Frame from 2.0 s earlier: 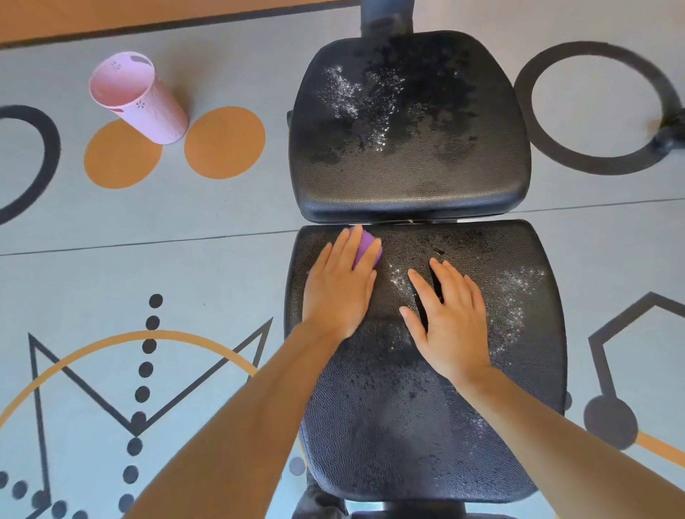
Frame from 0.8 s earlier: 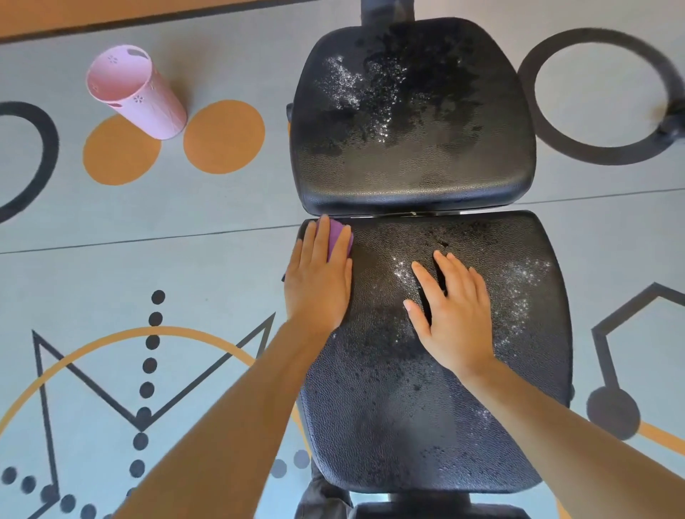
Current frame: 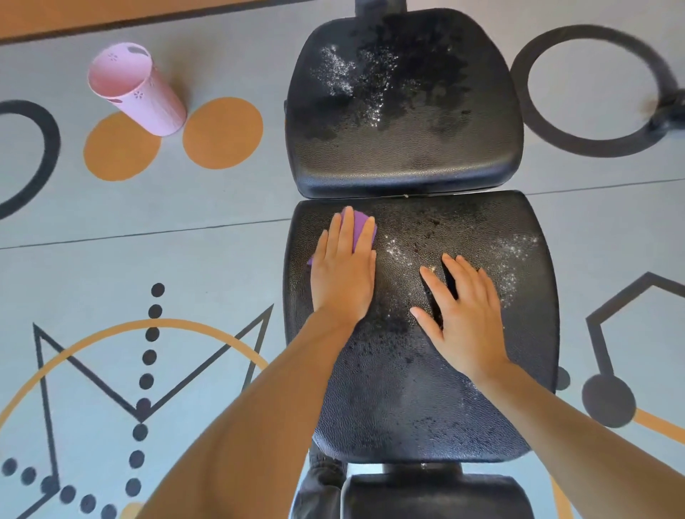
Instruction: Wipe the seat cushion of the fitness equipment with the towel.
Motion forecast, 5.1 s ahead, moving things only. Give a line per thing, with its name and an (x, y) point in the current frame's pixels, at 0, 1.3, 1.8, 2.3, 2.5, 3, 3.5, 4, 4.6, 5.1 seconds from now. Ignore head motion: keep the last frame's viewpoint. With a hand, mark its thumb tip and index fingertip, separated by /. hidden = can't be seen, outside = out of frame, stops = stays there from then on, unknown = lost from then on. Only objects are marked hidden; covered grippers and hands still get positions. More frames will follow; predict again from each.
purple towel: (352, 235) (365, 272) (359, 270) (346, 312) (336, 281) (318, 286) (321, 353) (329, 347) (342, 369) (355, 341)
left hand: (367, 251)/(363, 218) (375, 295)/(377, 262) (371, 290)/(369, 256) (358, 330)/(357, 297) (345, 299)/(342, 266) (327, 304)/(321, 271) (335, 375)/(328, 338) (342, 370)/(339, 334) (355, 394)/(353, 357) (371, 361)/(364, 324)
right hand: (417, 302)/(430, 268) (414, 323)/(428, 287) (413, 322)/(427, 287) (414, 322)/(427, 287) (413, 324)/(427, 287) (412, 343)/(428, 302) (414, 344)/(429, 303) (414, 389)/(424, 353) stops

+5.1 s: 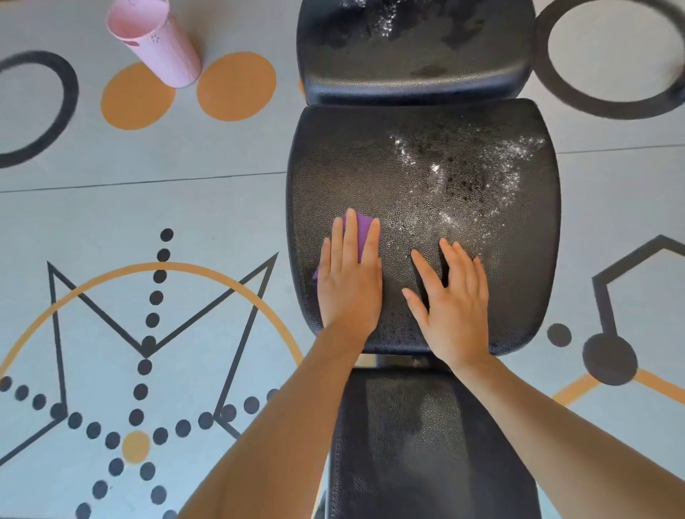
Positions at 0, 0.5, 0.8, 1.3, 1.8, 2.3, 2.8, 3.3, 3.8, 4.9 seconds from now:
purple towel: (355, 239) (378, 227) (381, 269) (392, 270) (361, 283) (388, 220) (394, 128) (407, 158) (420, 140) (441, 133)
left hand: (370, 260)/(365, 222) (391, 246)/(388, 210) (399, 292)/(393, 254) (408, 297)/(403, 257) (381, 305)/(374, 266) (383, 249)/(391, 207) (406, 135)/(399, 106) (419, 176)/(411, 151) (426, 157)/(424, 130) (438, 157)/(448, 122)
right hand: (411, 282)/(422, 249) (428, 289)/(437, 260) (428, 289)/(437, 260) (444, 292)/(447, 262) (445, 291)/(448, 262) (452, 253)/(458, 224) (464, 173)/(473, 151) stops

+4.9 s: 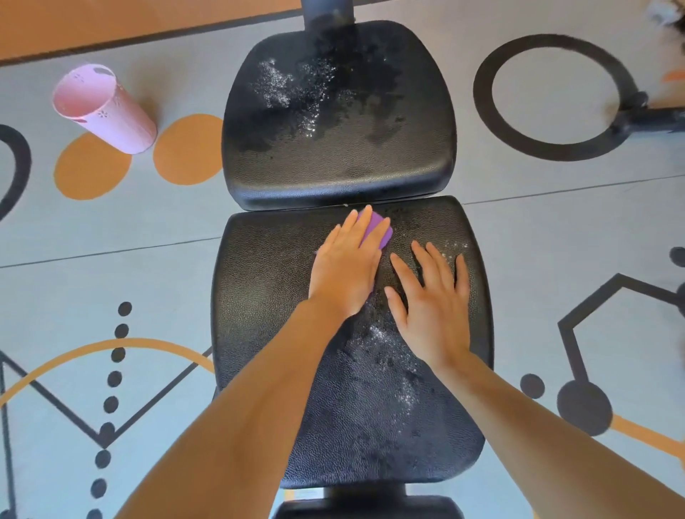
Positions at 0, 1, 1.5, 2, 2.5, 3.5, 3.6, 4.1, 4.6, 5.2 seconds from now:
purple towel: (370, 232) (360, 332) (344, 320) (339, 301) (371, 310) (365, 378) (364, 361) (360, 396) (373, 414) (351, 400)
left hand: (370, 257)/(377, 222) (372, 361)/(373, 322) (356, 342)/(350, 303) (352, 323)/(345, 285) (384, 333)/(378, 293) (376, 409)/(376, 365) (375, 387)/(377, 345) (374, 425)/(373, 380) (386, 445)/(386, 398) (360, 427)/(360, 382)
right hand: (394, 281)/(402, 255) (416, 302)/(422, 274) (417, 302)/(422, 274) (418, 313)/(424, 285) (426, 353)/(432, 322) (426, 355)/(432, 321) (426, 356)/(433, 323) (425, 397)/(432, 365) stops

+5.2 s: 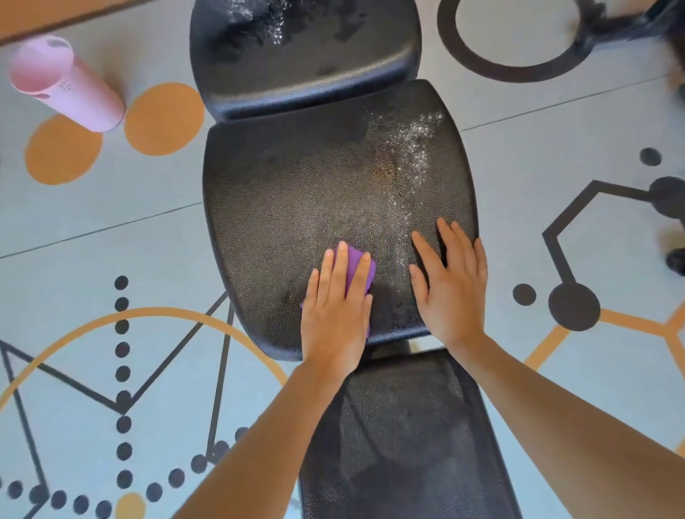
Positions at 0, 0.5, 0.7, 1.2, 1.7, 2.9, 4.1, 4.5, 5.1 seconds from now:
purple towel: (350, 273) (354, 230) (348, 226) (362, 179) (365, 143) (373, 118) (409, 114) (422, 125) (425, 129)
left hand: (361, 295)/(356, 256) (339, 234)/(329, 201) (306, 231)/(296, 204) (302, 178)/(299, 154) (321, 142)/(318, 121) stops
right hand: (418, 258)/(422, 230) (415, 256)/(421, 230) (359, 238)/(368, 209) (357, 195)/(366, 161) (361, 167)/(368, 130) (363, 119)/(372, 89) (394, 124)/(407, 99) (408, 139)/(423, 111) (413, 144)/(426, 113)

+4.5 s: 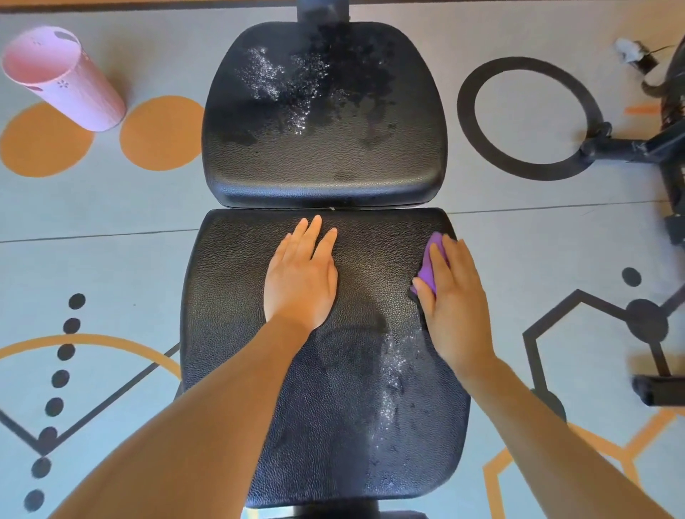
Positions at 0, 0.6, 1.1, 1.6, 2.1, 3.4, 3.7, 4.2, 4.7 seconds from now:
purple towel: (433, 263) (435, 268) (425, 280) (426, 331) (412, 317) (386, 326) (407, 349) (447, 351) (453, 351)
left hand: (327, 256)/(327, 228) (325, 256)/(326, 227) (330, 311)/(322, 274) (331, 313)/(324, 274) (329, 314)/(324, 274) (319, 342)/(312, 301) stops
right hand: (416, 276)/(436, 246) (421, 281)/(439, 250) (409, 292)/(427, 259) (411, 347)/(427, 316) (396, 336)/(413, 302) (368, 350)/(389, 315) (389, 367)/(408, 332) (426, 364)/(452, 334) (433, 363)/(462, 335)

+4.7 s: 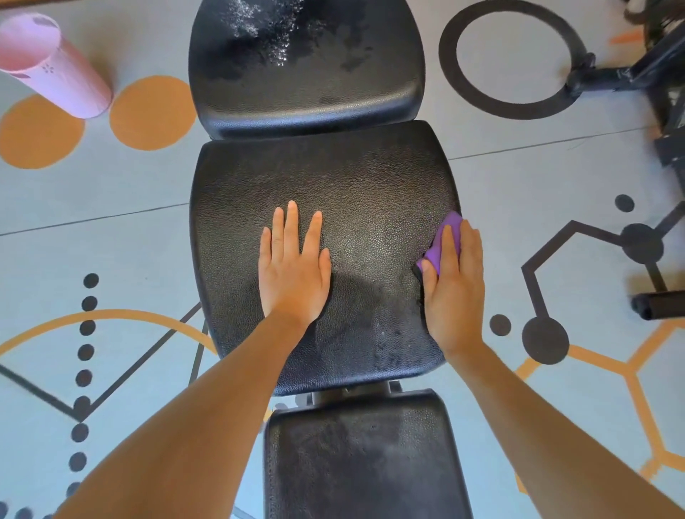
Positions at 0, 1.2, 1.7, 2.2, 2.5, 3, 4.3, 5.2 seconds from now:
purple towel: (444, 243) (408, 275) (398, 315) (399, 329) (426, 300) (433, 238) (434, 152) (456, 226)
left hand: (321, 248)/(311, 212) (321, 299)/(319, 263) (321, 299)/(319, 263) (322, 300)/(319, 264) (321, 299)/(319, 263) (366, 219)/(365, 182) (386, 160)/(375, 137) (383, 161)/(375, 136)
right hand: (427, 255)/(452, 229) (391, 294)/(409, 261) (372, 336)/(401, 298) (395, 358)/(392, 308) (404, 321)/(420, 282) (416, 256)/(430, 218) (431, 143)/(429, 129) (444, 228)/(457, 195)

